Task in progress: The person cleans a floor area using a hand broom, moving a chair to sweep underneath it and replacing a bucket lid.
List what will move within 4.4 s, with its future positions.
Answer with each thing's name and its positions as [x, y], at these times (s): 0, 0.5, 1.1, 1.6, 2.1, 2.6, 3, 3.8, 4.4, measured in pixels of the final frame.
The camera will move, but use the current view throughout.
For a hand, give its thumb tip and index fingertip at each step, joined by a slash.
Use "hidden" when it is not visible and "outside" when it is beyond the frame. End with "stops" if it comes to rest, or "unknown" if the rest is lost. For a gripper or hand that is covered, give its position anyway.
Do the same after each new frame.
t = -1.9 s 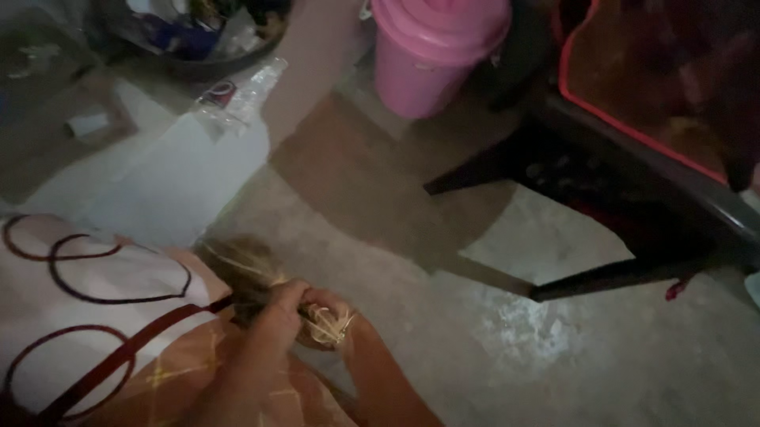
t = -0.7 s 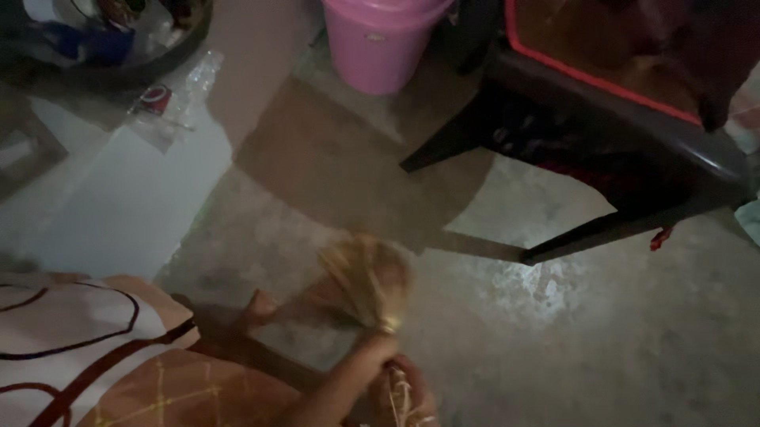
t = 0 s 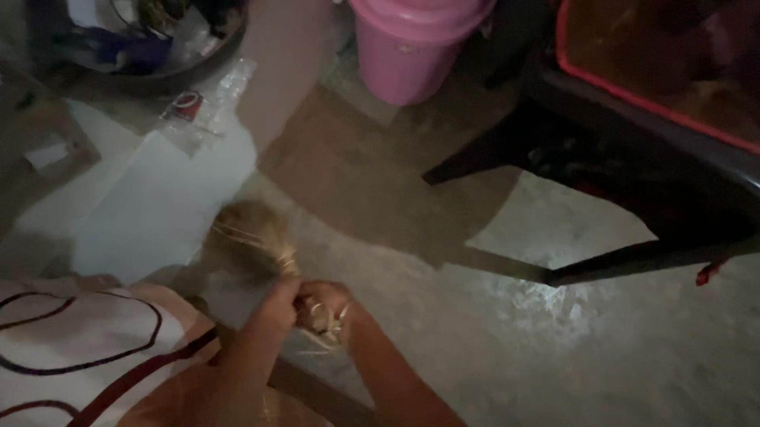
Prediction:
straw hand broom: [280, 259] [344, 222] [445, 305] [404, 299] [497, 338] [500, 403] [572, 406] [588, 401] outside
left hand: [305, 278]/[315, 284] [357, 274]/[345, 257] [441, 335]/[441, 337] [421, 331]/[418, 334] [496, 384]/[495, 377] outside outside outside outside
right hand: [306, 289]/[297, 297] [348, 287]/[339, 277] [430, 346]/[419, 343] [427, 336]/[412, 335] [470, 383]/[459, 373] outside outside outside outside

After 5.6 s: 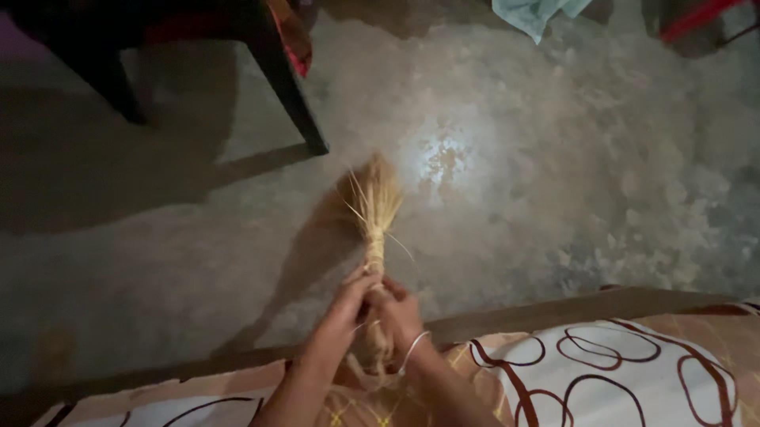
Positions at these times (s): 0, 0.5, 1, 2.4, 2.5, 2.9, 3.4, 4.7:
straw hand broom: [375, 237] [294, 246] [332, 209] [373, 194] [341, 192] [343, 202] [109, 119] outside
left hand: [373, 274]/[377, 266] [329, 266]/[329, 268] [325, 255]/[332, 246] [362, 227]/[358, 218] [350, 230]/[349, 222] [337, 228]/[345, 230] [125, 155]/[142, 163] outside
right hand: [371, 291]/[375, 278] [321, 276]/[312, 281] [315, 270]/[311, 267] [352, 237]/[349, 230] [343, 241]/[337, 234] [328, 230]/[319, 232] [88, 157]/[78, 160] outside

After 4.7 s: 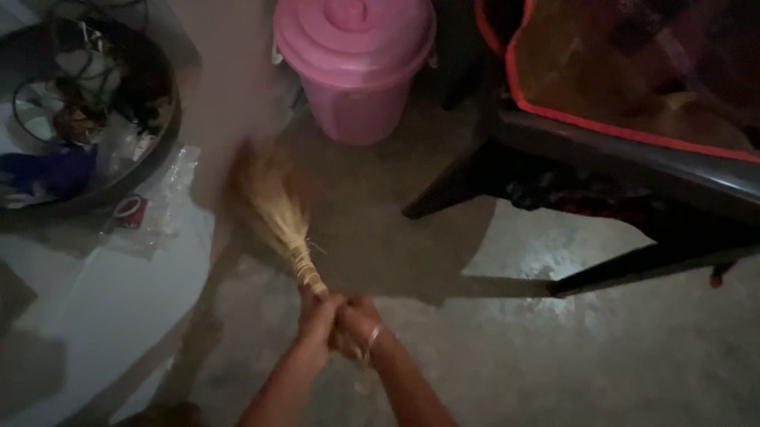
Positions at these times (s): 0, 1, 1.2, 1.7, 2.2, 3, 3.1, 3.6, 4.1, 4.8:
straw hand broom: [294, 243] [333, 250] [368, 265] [453, 358] [442, 383] outside outside outside outside outside
left hand: [335, 291]/[325, 281] [356, 274]/[354, 281] [384, 296]/[381, 294] [466, 400]/[450, 391] [458, 415]/[449, 405] outside outside outside outside outside
right hand: [329, 299]/[320, 294] [355, 281]/[350, 282] [379, 302]/[372, 306] [473, 417]/[460, 418] outside/[453, 426] outside outside outside outside outside

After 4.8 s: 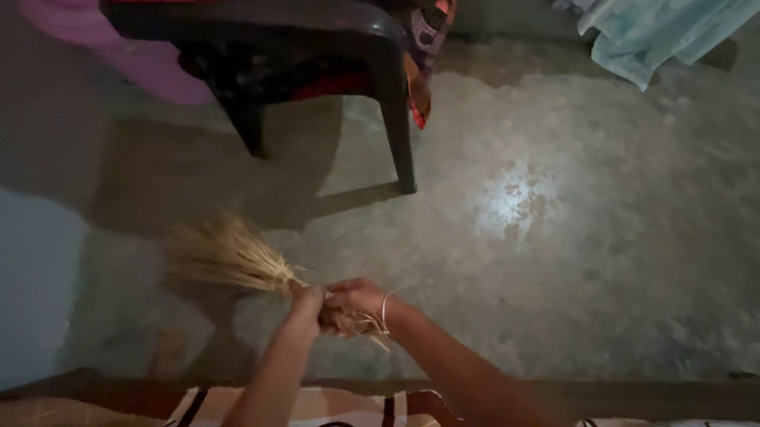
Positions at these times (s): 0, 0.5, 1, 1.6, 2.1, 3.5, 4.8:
straw hand broom: [271, 275] [460, 252] [543, 148] hidden hidden outside outside
left hand: [331, 280]/[338, 288] [467, 275]/[469, 278] [499, 194]/[501, 208] outside outside outside outside/[576, 3]
right hand: [331, 297]/[325, 297] [464, 282]/[456, 284] [484, 230]/[505, 199] outside outside outside outside

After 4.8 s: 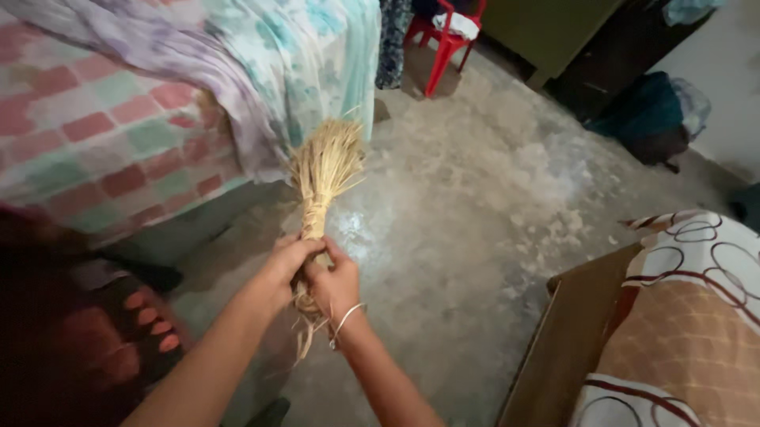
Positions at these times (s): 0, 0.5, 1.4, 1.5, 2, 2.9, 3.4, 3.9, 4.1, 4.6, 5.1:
straw hand broom: [316, 208] [364, 285] [362, 340] stops
dark plastic chair draped with a blanket: [71, 344] [71, 344] [71, 344] [71, 344] [6, 308] [56, 298] [104, 273] [115, 287] [135, 284] [189, 242] [203, 224]
left hand: [322, 243]/[325, 238] [354, 303]/[356, 292] [292, 329]/[289, 306] [275, 334]/[270, 310] [165, 409]/[146, 383] [247, 337]/[226, 321] [220, 376]/[209, 355] [197, 422]/[175, 416] [240, 409]/[226, 400] [254, 359]/[253, 349] [227, 338]/[212, 339]
right hand: [307, 263]/[313, 237] [346, 313]/[359, 298] [297, 331]/[309, 309] [280, 331]/[294, 308] [151, 384]/[142, 363] [251, 300]/[248, 280] [283, 279]/[261, 267] [301, 296]/[277, 285] [346, 302]/[320, 295] [380, 285]/[374, 278] [264, 343]/[246, 337]

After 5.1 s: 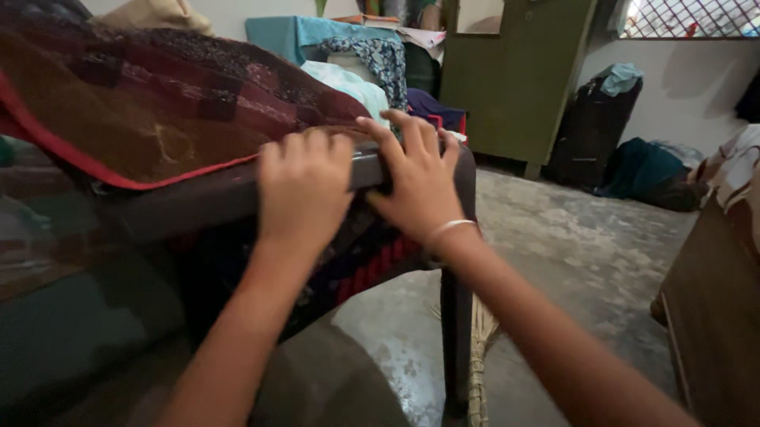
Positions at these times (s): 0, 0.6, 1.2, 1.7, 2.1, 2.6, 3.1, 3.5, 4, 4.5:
dark plastic chair draped with a blanket: [261, 219] [247, 209] [232, 206] [188, 210] [207, 218] [228, 234] [284, 208] [286, 204] [297, 197] [279, 190]
left hand: [342, 176]/[334, 146] [300, 198]/[299, 149] [252, 176]/[255, 157] [294, 184]/[292, 155] [271, 212]/[226, 154] [273, 215]/[133, 141] [213, 201]/[149, 131] [190, 187]/[167, 145] [155, 167]/[147, 161] [118, 222]/[109, 191]
right hand: [379, 195]/[374, 124] [408, 150]/[391, 126] [317, 170]/[290, 144] [329, 189]/[309, 146] [320, 181]/[297, 145] [302, 203]/[286, 156] [231, 201]/[261, 145] [229, 175]/[273, 142] [162, 161]/[232, 152] [193, 174]/[216, 129]

